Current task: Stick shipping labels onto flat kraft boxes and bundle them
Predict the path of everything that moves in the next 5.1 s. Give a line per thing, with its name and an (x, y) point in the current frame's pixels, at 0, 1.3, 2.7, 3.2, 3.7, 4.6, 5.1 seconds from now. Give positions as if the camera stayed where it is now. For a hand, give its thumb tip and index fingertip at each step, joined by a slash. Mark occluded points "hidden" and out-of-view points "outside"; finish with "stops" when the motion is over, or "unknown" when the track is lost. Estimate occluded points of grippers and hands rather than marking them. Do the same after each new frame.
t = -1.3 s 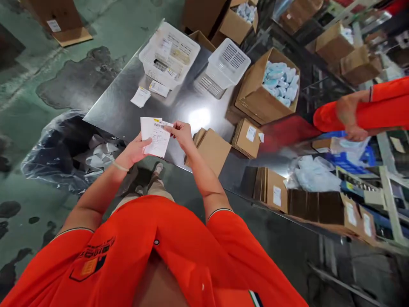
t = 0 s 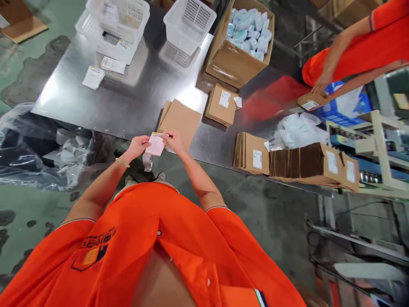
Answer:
strip of shipping labels: (155, 145) (174, 139) (154, 163) (164, 149) (163, 142) (175, 157) (143, 154)
flat kraft box: hidden hidden hidden hidden hidden (176, 127) (166, 126)
stack of flat kraft boxes: (176, 126) (176, 126) (176, 126) (176, 126) (176, 126) (175, 127) (165, 127)
white shipping label: hidden (180, 126) (189, 112) (182, 118) (215, 139) stops
left hand: (154, 146)/(152, 141) (175, 146)/(173, 143) (151, 166)/(153, 168) (161, 148)/(166, 136) (159, 143)/(160, 130) (170, 158)/(169, 144) (143, 154)/(133, 139)
right hand: (159, 135)/(161, 137) (177, 125)/(177, 132) (184, 115)/(184, 113) (180, 117)/(181, 114) (197, 124)/(198, 124) (184, 112)/(186, 105) unknown

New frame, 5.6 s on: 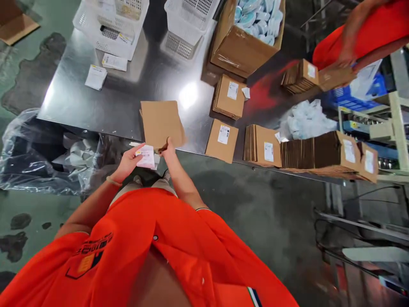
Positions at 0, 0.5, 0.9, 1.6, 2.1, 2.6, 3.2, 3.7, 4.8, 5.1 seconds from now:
strip of shipping labels: (145, 157) (146, 157) (152, 162) (153, 147) (140, 148) (158, 157) (171, 166) (175, 148) (129, 152) (114, 154)
flat kraft box: (161, 124) (159, 118) (159, 118) (159, 118) (159, 118) (186, 128) (220, 138) stops
white paper slip: hidden hidden hidden hidden hidden hidden hidden (177, 140) (185, 114) (187, 108)
white shipping label: hidden hidden (152, 159) (159, 128) (160, 126) (187, 134) (218, 140) stops
left hand: (147, 155)/(145, 145) (145, 151)/(142, 145) (157, 162)/(154, 155) (156, 157)/(155, 155) (141, 144)/(140, 139) (164, 152)/(163, 149) (169, 167)/(170, 158) unknown
right hand: (160, 132)/(157, 141) (150, 168)/(153, 159) (155, 158)/(157, 156) (166, 117)/(165, 118) (164, 123)/(169, 115) (206, 135)/(204, 135) (169, 160)/(173, 163) (183, 136)/(185, 141) unknown

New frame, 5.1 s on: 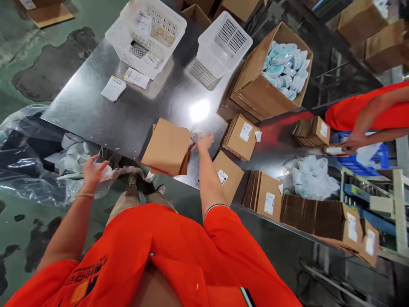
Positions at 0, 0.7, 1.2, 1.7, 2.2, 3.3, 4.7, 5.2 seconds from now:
strip of shipping labels: (110, 173) (155, 174) (153, 179) (153, 173) (143, 173) (161, 187) (153, 182) (173, 191)
flat kraft box: (166, 148) (166, 148) (166, 148) (166, 148) (167, 146) (224, 178) (224, 178) hidden
flat kraft box: hidden hidden hidden hidden hidden (170, 151) (169, 150) (224, 177)
white shipping label: hidden hidden (155, 177) (164, 153) (165, 153) (223, 183) (223, 183) hidden
white shipping label: hidden hidden hidden hidden hidden (161, 183) (167, 157) (221, 180)
left hand: (109, 160)/(102, 158) (149, 168)/(145, 156) (158, 185)/(154, 178) (153, 189)/(147, 186) (147, 162)/(146, 155) (160, 184)/(156, 177) (155, 175)/(150, 164) (176, 200)/(172, 186)
right hand: (200, 138)/(202, 135) (155, 174)/(159, 170) (156, 179)/(155, 181) (173, 145)/(174, 144) (176, 154)/(182, 147) (164, 187)/(166, 184) (184, 154)/(186, 149) (222, 175)/(224, 172)

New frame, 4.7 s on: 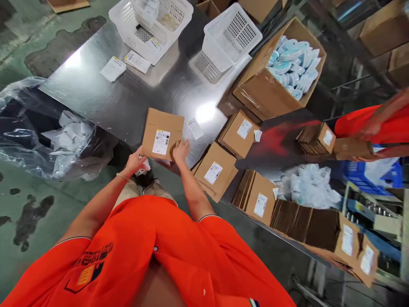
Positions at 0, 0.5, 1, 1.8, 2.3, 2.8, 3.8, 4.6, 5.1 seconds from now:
strip of shipping labels: (143, 165) (160, 174) (148, 176) (159, 163) (144, 170) (148, 169) (156, 166) (158, 165) (145, 170)
flat kraft box: (162, 135) (215, 167) (216, 169) (216, 169) (216, 169) (216, 169) hidden hidden hidden
flat kraft box: hidden (162, 134) (162, 134) (162, 134) (162, 134) (200, 145) (218, 167) stops
white shipping label: (161, 142) (212, 171) (212, 171) (212, 171) (212, 171) hidden hidden hidden hidden
white shipping label: hidden hidden hidden (163, 142) (161, 141) (199, 153) (213, 171) stops
white shipping label: hidden hidden hidden hidden hidden hidden (156, 163) (162, 145) (161, 140)
left hand: (145, 158)/(143, 148) (161, 182)/(161, 170) (145, 168)/(144, 162) (163, 175)/(160, 172) (146, 167)/(146, 162) unknown
right hand: (178, 141)/(181, 137) (214, 167)/(217, 164) (150, 172)/(152, 168) (170, 133)/(169, 133) (164, 140)/(167, 131) (215, 154)/(211, 155) (157, 165)/(163, 160) (168, 137)/(168, 138) (163, 138)/(167, 128)

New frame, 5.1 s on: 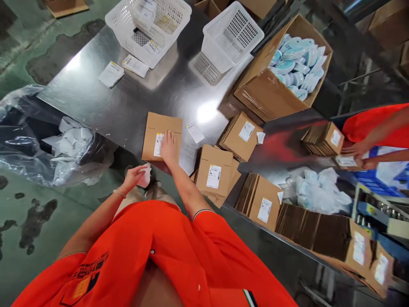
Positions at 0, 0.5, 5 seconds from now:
strip of shipping labels: (144, 176) (157, 177) (150, 165)
flat kraft box: (162, 138) (194, 146) hidden
white shipping label: (160, 145) (191, 155) hidden
left hand: (146, 171)/(145, 167) (160, 173)/(161, 166) (150, 158)/(147, 148)
right hand: (162, 143)/(166, 133) (210, 155)/(211, 153) (177, 143)/(180, 138)

